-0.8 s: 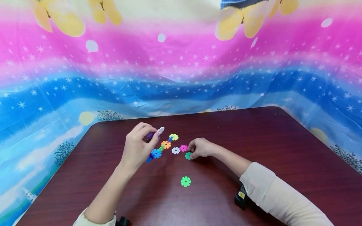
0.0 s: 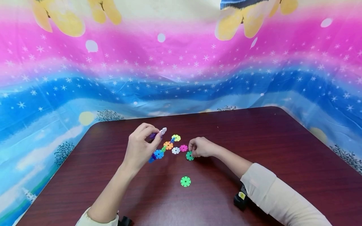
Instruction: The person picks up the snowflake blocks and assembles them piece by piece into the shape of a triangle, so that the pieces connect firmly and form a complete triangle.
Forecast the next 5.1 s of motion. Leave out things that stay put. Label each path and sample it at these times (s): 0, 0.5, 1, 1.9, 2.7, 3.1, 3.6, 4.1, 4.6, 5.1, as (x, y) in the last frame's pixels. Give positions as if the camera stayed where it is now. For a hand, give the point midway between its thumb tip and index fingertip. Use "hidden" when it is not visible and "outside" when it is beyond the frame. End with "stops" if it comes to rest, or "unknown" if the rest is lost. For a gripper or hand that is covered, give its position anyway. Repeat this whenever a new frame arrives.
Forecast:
multicolored snowflake block chain: (161, 152) (162, 152) (167, 154) (176, 157) (178, 156) (179, 155) (171, 153) (167, 150) (168, 150) (165, 149)
dark green snowflake block: (190, 156) (193, 150) (197, 143) (193, 138) (192, 140) (191, 137) (180, 130) (176, 126) (175, 125) (171, 124)
left hand: (163, 135) (164, 135) (171, 139) (182, 146) (185, 145) (184, 142) (174, 136) (169, 132) (167, 132) (164, 130)
right hand: (194, 154) (197, 149) (202, 143) (198, 138) (196, 139) (196, 136) (193, 147) (189, 163) (187, 173) (188, 181)

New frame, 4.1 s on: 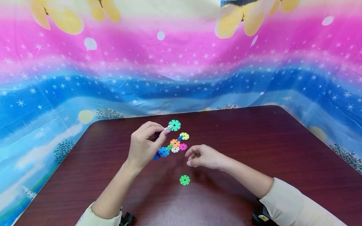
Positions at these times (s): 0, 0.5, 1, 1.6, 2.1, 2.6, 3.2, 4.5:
multicolored snowflake block chain: (166, 149) (168, 149) (164, 148) (165, 149) (164, 149) (166, 150) (172, 157) (179, 165)
dark green snowflake block: (175, 126) (174, 125) (170, 123) (171, 124) (170, 124) (173, 126) (182, 135) (190, 145)
light green snowflake block: (185, 180) (185, 180) (184, 180) (185, 180) (186, 178) (188, 166) (199, 145) (199, 143)
left hand: (168, 131) (167, 131) (163, 129) (164, 130) (164, 131) (166, 132) (175, 141) (182, 149)
right hand: (188, 162) (187, 172) (188, 179) (189, 182) (190, 177) (192, 166) (204, 146) (204, 144)

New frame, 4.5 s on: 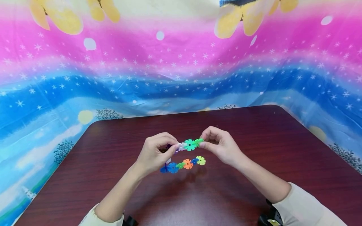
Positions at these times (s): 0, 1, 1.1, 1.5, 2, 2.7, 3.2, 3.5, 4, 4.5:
multicolored snowflake block chain: (178, 165) (185, 172) (185, 173) (183, 171) (169, 171) (167, 171) (169, 170) stops
dark green snowflake block: (190, 145) hidden hidden hidden hidden (167, 149) (169, 147) stops
light green snowflake block: (199, 143) (193, 147) (192, 147) (187, 147) (178, 148) (176, 147) (178, 146) stops
pink snowflake block: (183, 147) (183, 147) (183, 147) (183, 147) (183, 147) (183, 147) (183, 146) (184, 145) (183, 141) (187, 138)
left hand: (182, 149) (193, 150) (193, 151) (188, 150) (178, 151) (175, 150) (177, 148) stops
right hand: (203, 144) (198, 147) (197, 148) (194, 143) (186, 130) (184, 146) (186, 146) (188, 143) (188, 140) (194, 138)

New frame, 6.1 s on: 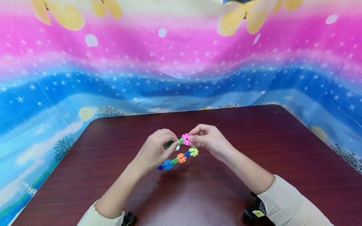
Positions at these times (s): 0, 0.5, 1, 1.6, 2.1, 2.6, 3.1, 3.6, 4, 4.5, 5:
multicolored snowflake block chain: (172, 162) (167, 161) (156, 159) (140, 155) (140, 154) (142, 155) (141, 156) (140, 156) (140, 156) (142, 156) (150, 158)
dark green snowflake block: (170, 144) (165, 142) (153, 137) (135, 132) (135, 131) (137, 132) (136, 133) (135, 133) (135, 134) (137, 134) (145, 136)
light green snowflake block: (180, 142) (175, 140) (162, 135) (145, 129) (144, 128) (145, 129) (145, 130) (144, 130) (144, 130) (146, 131) (154, 134)
pink snowflake block: (187, 139) (181, 137) (168, 132) (150, 125) (149, 125) (150, 125) (150, 126) (149, 126) (149, 127) (152, 127) (160, 130)
white snowflake block: (178, 148) (178, 148) (178, 148) (178, 148) (176, 148) (176, 147) (169, 147) (169, 147) (170, 147) (174, 144) (178, 135)
left hand: (181, 146) (175, 143) (162, 139) (145, 131) (144, 130) (145, 131) (145, 132) (144, 132) (144, 132) (147, 133) (155, 137)
right hand: (191, 137) (191, 134) (187, 137) (181, 147) (178, 149) (179, 148) (179, 147) (171, 147) (172, 147) (177, 143) (182, 134)

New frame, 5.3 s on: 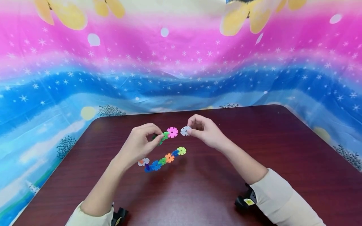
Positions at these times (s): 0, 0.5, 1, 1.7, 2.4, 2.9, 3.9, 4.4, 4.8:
multicolored snowflake block chain: (160, 162) (166, 167) (172, 162) (176, 156) (179, 173) (182, 173) (184, 151) (182, 154) (179, 155)
dark green snowflake block: (159, 140) (167, 146) (167, 145) (169, 144) (173, 148) (176, 151) (170, 134) (172, 138) (172, 141)
light green snowflake block: (165, 136) (174, 142) (175, 142) (175, 140) (181, 145) (182, 144) (174, 125) (176, 130) (177, 133)
pink snowflake block: (172, 132) (181, 140) (183, 139) (183, 139) (186, 139) (187, 138) (177, 116) (178, 120) (181, 124)
white snowflake block: (186, 131) (193, 136) (193, 136) (192, 136) (192, 134) (190, 131) (178, 107) (179, 110) (183, 116)
left hand: (165, 140) (174, 146) (176, 144) (176, 142) (184, 141) (190, 135) (178, 112) (179, 116) (183, 119)
right hand: (189, 130) (196, 135) (195, 136) (194, 137) (194, 134) (193, 128) (207, 132) (202, 128) (196, 131)

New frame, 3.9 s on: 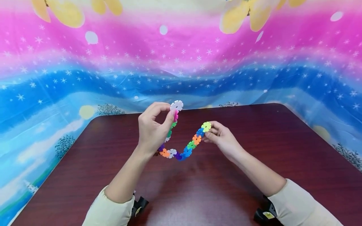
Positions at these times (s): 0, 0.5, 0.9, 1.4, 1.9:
multicolored snowflake block chain: (184, 151) (182, 154) (179, 155) (178, 155) (182, 156)
dark green snowflake block: (169, 133) (171, 137) (171, 140) (172, 142) (174, 145)
light green snowflake block: (174, 124) (175, 129) (176, 133) (177, 134) (180, 138)
pink snowflake block: (176, 116) (177, 119) (180, 124) (182, 125) (184, 129)
white snowflake block: (177, 106) (178, 110) (182, 115) (184, 116) (187, 120)
left hand: (177, 111) (178, 115) (182, 119) (184, 120) (187, 123)
right hand: (206, 131) (202, 127) (195, 131) (191, 133) (192, 134)

